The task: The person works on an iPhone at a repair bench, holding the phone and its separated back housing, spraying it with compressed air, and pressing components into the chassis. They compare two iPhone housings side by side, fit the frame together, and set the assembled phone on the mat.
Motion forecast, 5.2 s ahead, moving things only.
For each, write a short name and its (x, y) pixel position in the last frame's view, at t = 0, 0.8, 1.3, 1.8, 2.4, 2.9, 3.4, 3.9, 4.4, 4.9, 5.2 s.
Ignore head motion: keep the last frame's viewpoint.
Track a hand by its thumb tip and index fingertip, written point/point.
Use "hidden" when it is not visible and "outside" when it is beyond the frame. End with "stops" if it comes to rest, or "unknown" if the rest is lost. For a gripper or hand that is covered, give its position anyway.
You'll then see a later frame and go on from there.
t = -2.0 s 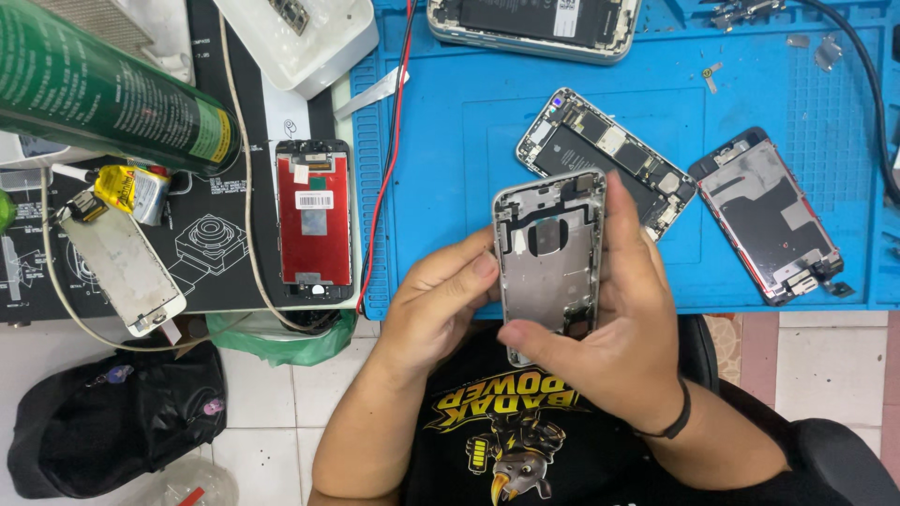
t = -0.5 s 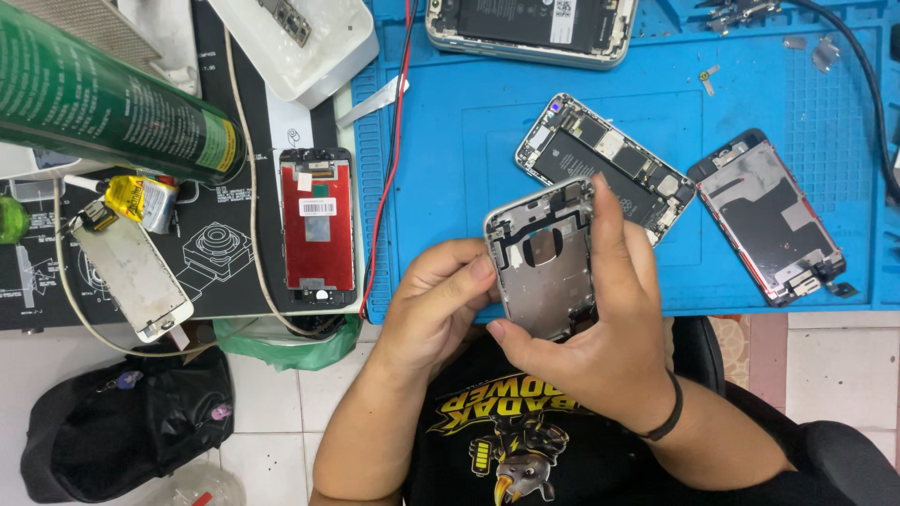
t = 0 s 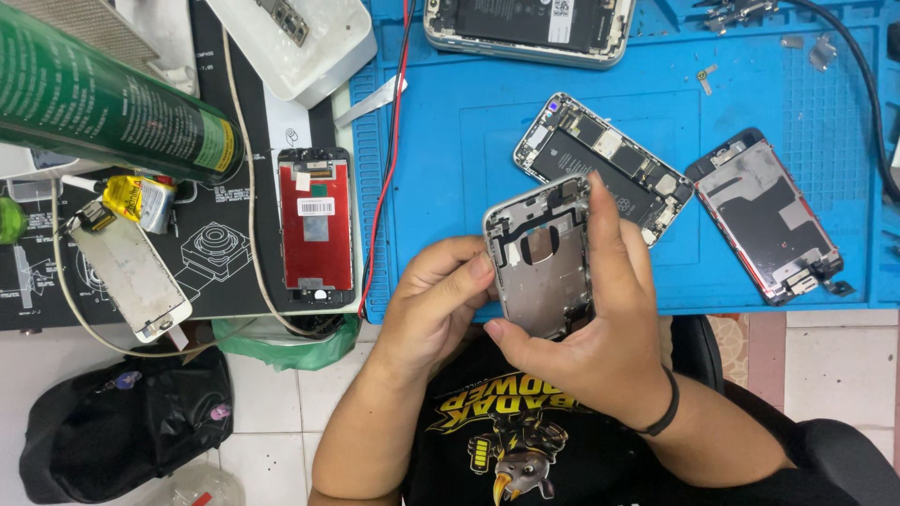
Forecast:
silver iPhone back housing: (543, 264) (504, 266) (491, 240) (491, 240) (507, 253) stops
left hand: (477, 263)/(504, 249) (372, 293)/(353, 240) (399, 305)/(369, 263) (466, 302)/(409, 225) (471, 303)/(412, 241) (495, 290)/(435, 239) (498, 291)/(435, 239) (496, 289)/(437, 240) (497, 289)/(436, 241) (497, 286)/(438, 240) (498, 279)/(440, 236)
right hand: (495, 319)/(604, 175) (513, 319)/(508, 193) (534, 293)/(521, 191) (630, 305)/(656, 256) (597, 317)/(638, 268) (619, 322)/(632, 288) (620, 325)/(629, 293) (618, 321)/(626, 283) (613, 320)/(621, 265) (590, 315)/(615, 253) (617, 265)/(628, 237)

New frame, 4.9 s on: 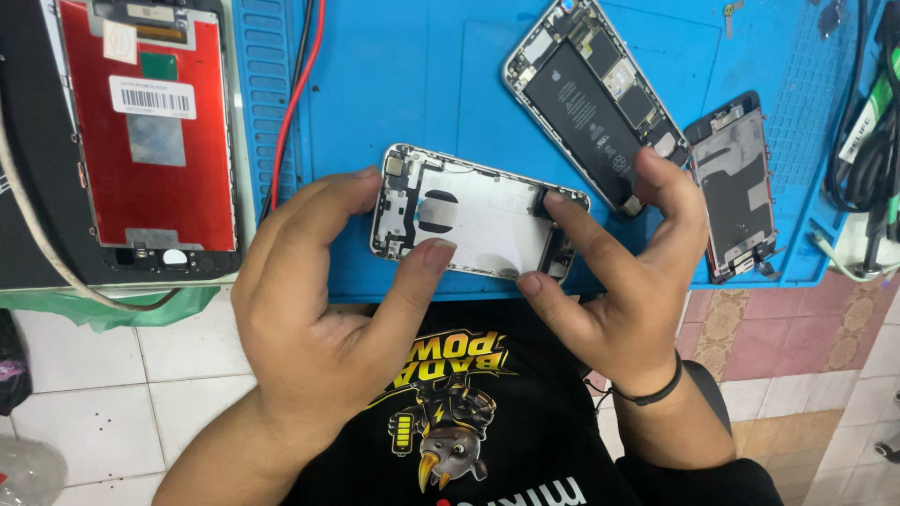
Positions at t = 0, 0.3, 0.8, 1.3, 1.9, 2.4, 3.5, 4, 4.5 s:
silver iPhone back housing: (480, 214) (480, 215) (484, 211) (482, 223) (501, 278) (497, 298) (478, 303) (496, 305) (496, 307)
left hand: (439, 246)/(367, 180) (441, 237)/(371, 175) (449, 238)/(381, 177) (468, 251)/(391, 162) (473, 293)/(522, 157) (469, 286)/(490, 166) (446, 349)/(528, 184) (439, 373)/(536, 189) (440, 369)/(529, 193)
right hand: (522, 275)/(559, 210) (558, 224)/(579, 195) (574, 185)/(576, 177) (586, 200)/(594, 195) (557, 273)/(536, 190) (493, 348)/(496, 207) (549, 290)/(539, 207) (555, 291)/(542, 212) (557, 284)/(539, 214)

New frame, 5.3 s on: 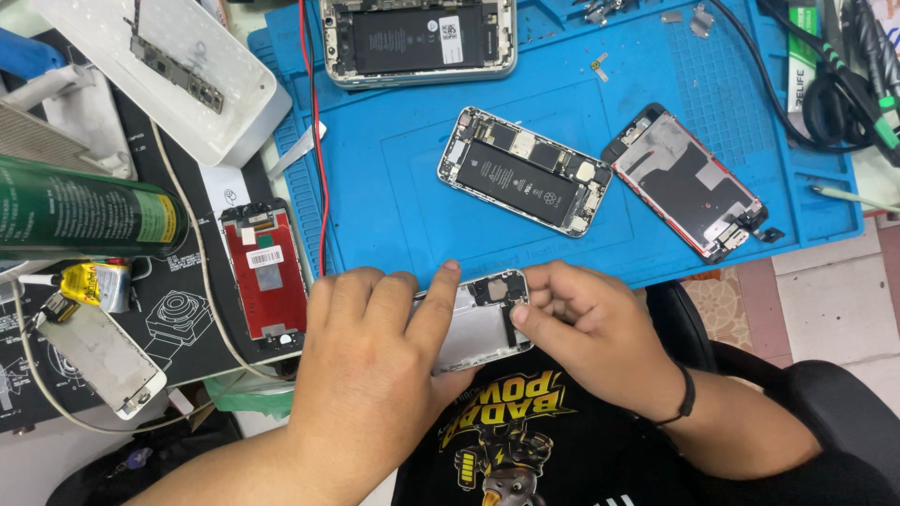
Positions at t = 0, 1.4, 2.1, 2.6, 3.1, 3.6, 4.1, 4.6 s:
silver iPhone back housing: (450, 326) (440, 332) (362, 295) (461, 308) (582, 319) (642, 307) (646, 304) (649, 308)
white charging cable: hidden hidden outside outside (847, 245) outside outside outside
left hand: (458, 380)/(454, 268) (441, 378)/(431, 277) (391, 336)/(372, 240) (469, 353)/(443, 250) (569, 370)/(585, 252) (628, 351)/(651, 239) (629, 350)/(662, 245) (625, 355)/(659, 243)
right hand: (519, 316)/(506, 297) (731, 251)/(730, 235) outside outside (719, 379)/(694, 366) (748, 315)/(759, 306) (742, 300)/(752, 300) (759, 314)/(758, 302)

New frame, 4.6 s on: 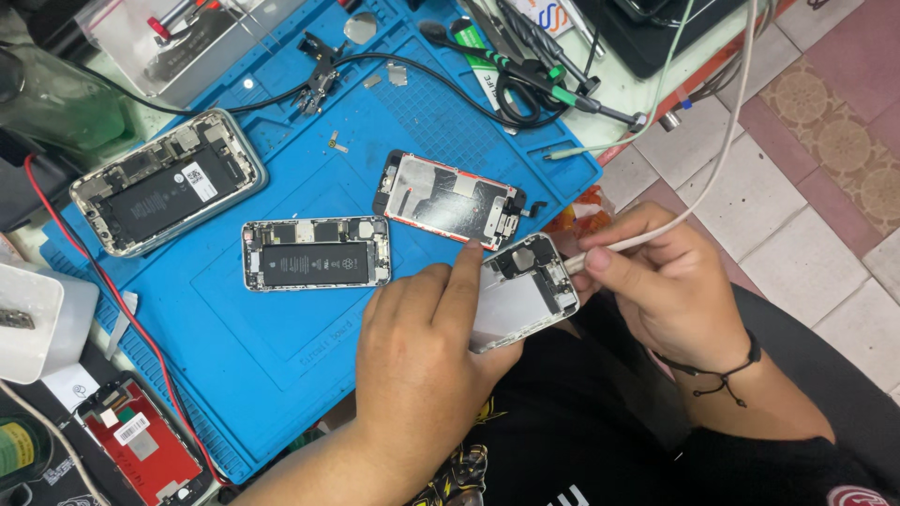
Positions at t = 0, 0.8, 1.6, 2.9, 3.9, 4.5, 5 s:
left hand: (510, 345)/(475, 246) (515, 349)/(474, 252) (526, 355)/(475, 255) (522, 353)/(479, 261) (538, 361)/(481, 258) (541, 362)/(479, 258) (531, 360)/(476, 264)
right hand: (600, 256)/(596, 246) (599, 263)/(598, 249) (587, 293)/(576, 252) (590, 284)/(595, 259) (596, 295)/(582, 254) (594, 290)/(580, 252) (596, 277)/(582, 247)

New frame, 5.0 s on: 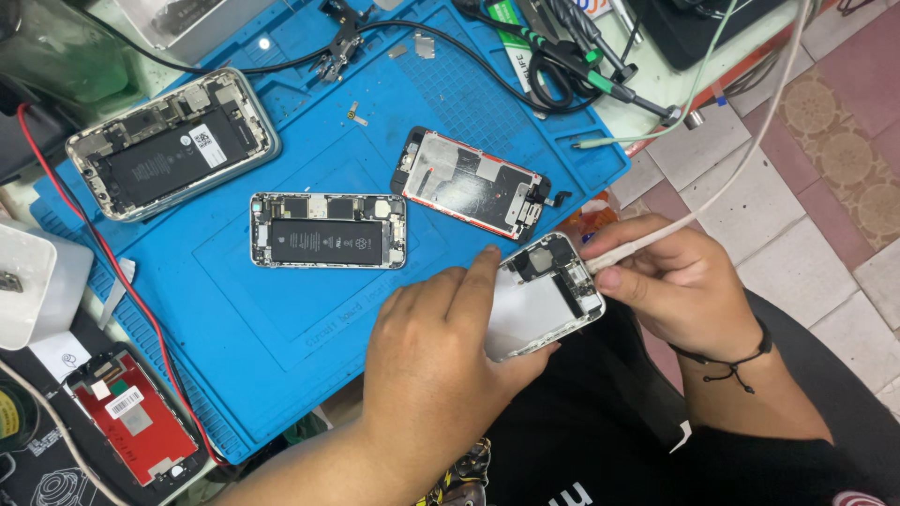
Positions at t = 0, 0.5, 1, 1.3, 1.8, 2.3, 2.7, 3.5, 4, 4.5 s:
silver iPhone back housing: (526, 302) (429, 320) (355, 329) (359, 328) (334, 336) (336, 335) (351, 335) (393, 335) (401, 338) (373, 376)
white charging cable: (759, 135) (813, 188) hidden hidden hidden hidden hidden hidden hidden hidden
left hand: (540, 354)/(491, 253) (461, 371)/(414, 271) (389, 387)/(348, 283) (394, 382)/(351, 270) (406, 435)/(318, 377) (432, 467)/(394, 454) (407, 442)/(373, 422) (355, 352)/(327, 315) (360, 355)/(343, 323) (344, 353)/(319, 335)
right hand: (608, 275)/(596, 243) (784, 203)/(774, 205) (755, 173)/(758, 173) (690, 232)/(693, 227) (563, 312)/(566, 291) (456, 371)/(408, 304) (432, 352)/(356, 277) (490, 282)/(419, 301) (519, 270)/(434, 296) (499, 387)/(433, 313)

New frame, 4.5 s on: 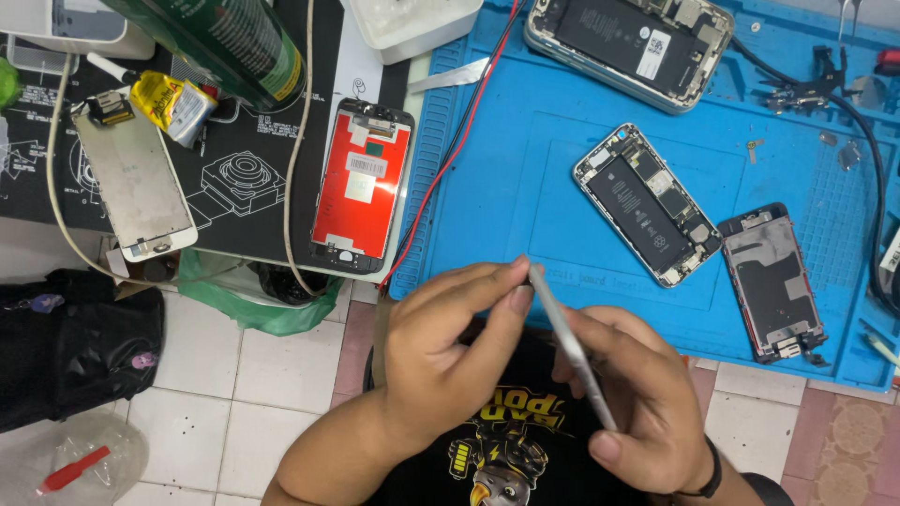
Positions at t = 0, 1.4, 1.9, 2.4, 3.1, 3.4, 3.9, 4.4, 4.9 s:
silver iPhone back housing: (572, 347) (527, 315) (559, 331) (538, 279) (514, 274) (521, 283) (530, 290) (538, 290) (545, 295)
left hand: (519, 293)/(522, 262) (471, 268)/(481, 241) (563, 327)/(571, 203) (495, 248)/(528, 155) (505, 238)/(519, 172) (514, 249)/(529, 186) (533, 260)/(551, 199) (541, 270)/(557, 197) (556, 300)/(554, 201)
right hand: (606, 438)/(565, 320) (511, 384)/(536, 265) (613, 330)/(508, 321) (569, 293)/(516, 286) (553, 209)/(582, 164) (561, 207)/(594, 175) (570, 221)/(597, 198) (575, 221)/(604, 202) (581, 224)/(604, 201)

